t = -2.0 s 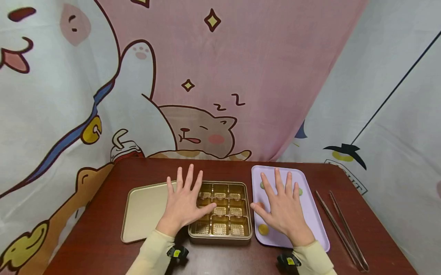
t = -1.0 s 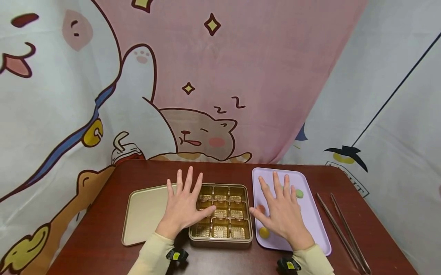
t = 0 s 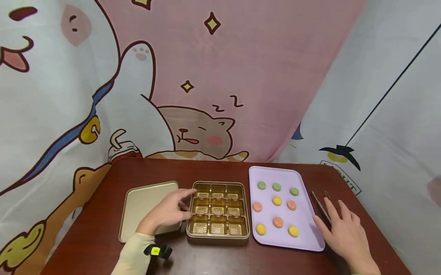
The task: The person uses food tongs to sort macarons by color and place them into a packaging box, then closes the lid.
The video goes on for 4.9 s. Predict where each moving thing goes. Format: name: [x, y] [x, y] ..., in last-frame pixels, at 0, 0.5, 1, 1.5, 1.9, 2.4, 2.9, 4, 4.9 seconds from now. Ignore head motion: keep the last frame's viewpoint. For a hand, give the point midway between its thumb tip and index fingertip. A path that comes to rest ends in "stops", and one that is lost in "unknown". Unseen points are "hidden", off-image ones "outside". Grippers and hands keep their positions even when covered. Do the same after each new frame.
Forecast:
metal tongs: [325, 209] [336, 226] [335, 225] [328, 221] [319, 224] [317, 228] [315, 229] [285, 220] [241, 226]
pink macaron: [291, 205] [291, 205] [291, 205] [291, 205] [291, 205] [291, 204] [290, 204] [263, 194] [216, 211]
right hand: [326, 208] [343, 231] [349, 231] [342, 225] [330, 231] [327, 233] [326, 233] [301, 225] [257, 232]

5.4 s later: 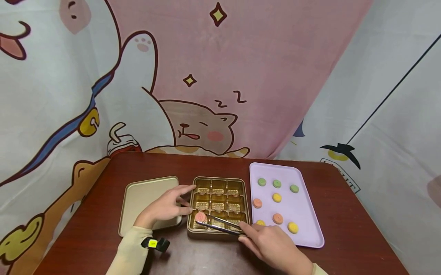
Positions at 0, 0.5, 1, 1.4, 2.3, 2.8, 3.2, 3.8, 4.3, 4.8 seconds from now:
metal tongs: [236, 230] [237, 229] [238, 229] [245, 225] [274, 214] [285, 219] [286, 221] stops
right hand: [244, 233] [245, 232] [246, 232] [253, 226] [282, 218] [291, 222] [294, 228] stops

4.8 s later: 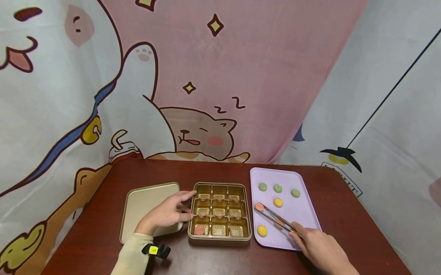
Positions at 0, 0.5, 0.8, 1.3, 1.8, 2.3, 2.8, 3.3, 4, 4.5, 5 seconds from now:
metal tongs: [289, 227] [288, 223] [287, 220] [281, 219] [266, 216] [248, 218] [238, 219] [237, 219] [242, 219] [259, 217] [277, 218]
pink macaron: [259, 207] [258, 201] [255, 199] [249, 197] [235, 196] [216, 201] [205, 204] [201, 213] stops
right hand: [296, 235] [295, 229] [294, 227] [285, 225] [273, 223] [255, 221] [246, 221] [246, 222] [250, 222] [266, 222] [285, 222]

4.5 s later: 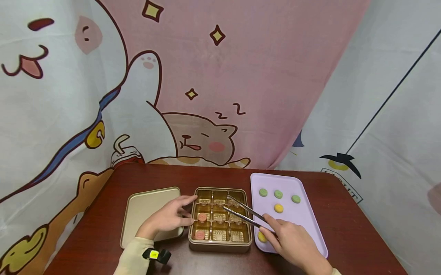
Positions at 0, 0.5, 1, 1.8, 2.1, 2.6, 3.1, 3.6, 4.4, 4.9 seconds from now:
metal tongs: [259, 222] [278, 223] [293, 231] [311, 247] [313, 248] [313, 248] [311, 245] [306, 237] [291, 225] [275, 217]
pink macaron: [279, 229] [279, 229] [279, 229] [279, 229] [280, 228] [280, 227] [279, 225] [274, 217] [258, 204] [243, 198]
right hand: [266, 226] [285, 226] [301, 236] [321, 255] [322, 256] [321, 255] [320, 252] [316, 244] [296, 228] [280, 218]

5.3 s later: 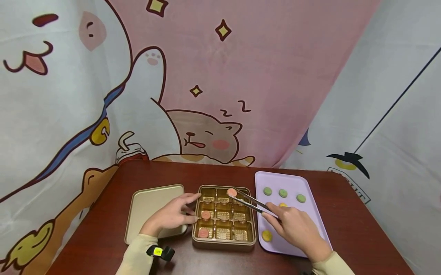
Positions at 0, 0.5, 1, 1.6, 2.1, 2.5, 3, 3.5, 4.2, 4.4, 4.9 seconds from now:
metal tongs: [265, 209] [249, 204] [244, 203] [243, 201] [246, 202] [257, 200] [274, 198] [286, 196] [293, 206] stops
pink macaron: [232, 192] [217, 191] [212, 190] [209, 199] stops
right hand: [271, 214] [255, 209] [250, 208] [250, 206] [253, 206] [263, 202] [280, 201] [292, 200] [299, 209] stops

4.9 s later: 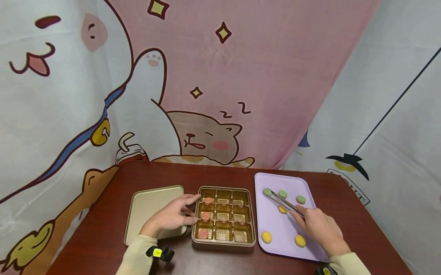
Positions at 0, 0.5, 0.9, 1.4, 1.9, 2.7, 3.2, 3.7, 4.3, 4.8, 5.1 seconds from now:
metal tongs: [292, 209] [292, 209] [293, 208] [292, 206] [283, 207] [264, 222] [260, 233] [259, 234] [262, 234] [267, 230] [274, 224]
green macaron: [267, 192] [267, 192] [267, 189] [264, 186] [253, 187] [232, 205] [226, 220] [222, 234] stops
right hand: [298, 213] [299, 213] [299, 212] [296, 209] [288, 213] [272, 229] [271, 240] [270, 238] [271, 237] [276, 234] [282, 227]

